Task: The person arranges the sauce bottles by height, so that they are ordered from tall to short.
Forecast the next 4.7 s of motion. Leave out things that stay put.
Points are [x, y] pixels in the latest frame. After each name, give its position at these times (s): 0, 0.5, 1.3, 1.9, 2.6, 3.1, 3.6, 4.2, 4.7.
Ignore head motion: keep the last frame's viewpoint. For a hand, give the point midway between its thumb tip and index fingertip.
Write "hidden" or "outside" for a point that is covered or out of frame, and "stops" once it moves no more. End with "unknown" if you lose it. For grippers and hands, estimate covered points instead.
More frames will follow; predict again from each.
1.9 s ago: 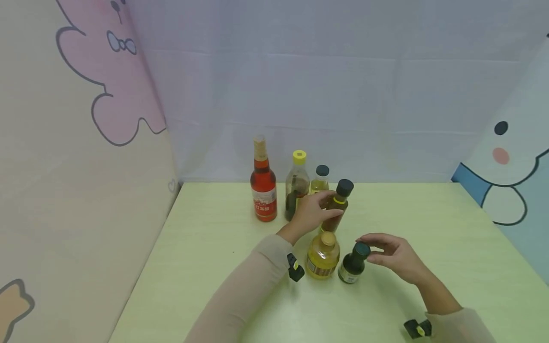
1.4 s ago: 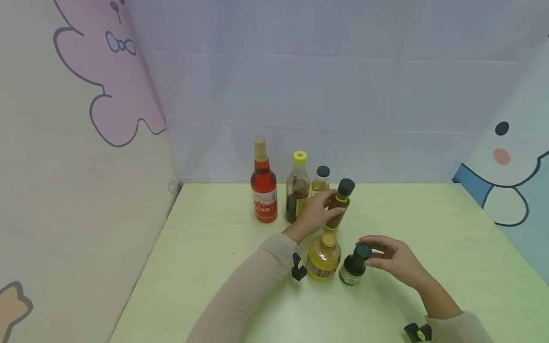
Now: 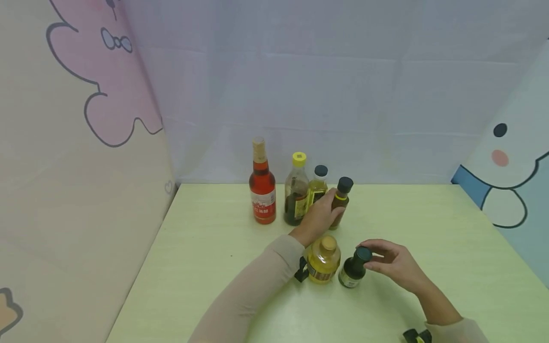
left hand: [341, 200] [341, 196] [339, 194] [338, 199] [332, 207] [319, 222] [320, 236] [325, 250] [327, 253]

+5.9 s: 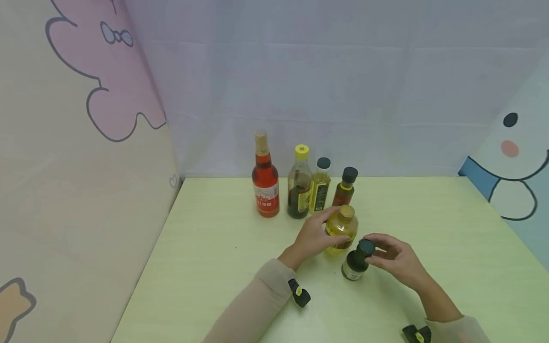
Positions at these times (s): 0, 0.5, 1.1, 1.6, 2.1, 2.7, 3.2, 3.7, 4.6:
round yellow oil bottle with gold cap: [341, 231] [352, 226] [367, 223] [372, 219] [372, 217] [370, 211] [369, 207] stops
left hand: [344, 223] [355, 219] [372, 216] [376, 211] [376, 209] [373, 203] [371, 200] stops

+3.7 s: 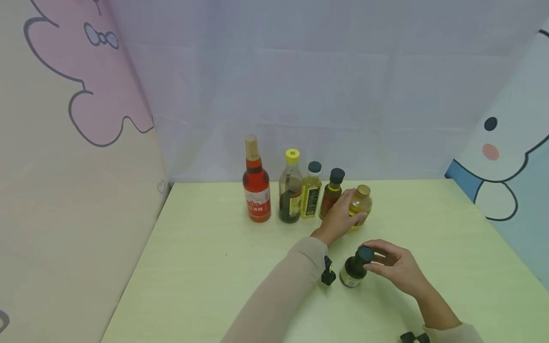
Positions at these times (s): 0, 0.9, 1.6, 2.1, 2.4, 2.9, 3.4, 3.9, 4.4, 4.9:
small dark bottle with white label: [355, 268] [357, 267] [366, 260] [375, 245] [378, 235] [378, 222] [377, 217] [379, 213] stops
right hand: [362, 256] [365, 255] [377, 247] [384, 230] [386, 219] [385, 206] [385, 201] [386, 197] stops

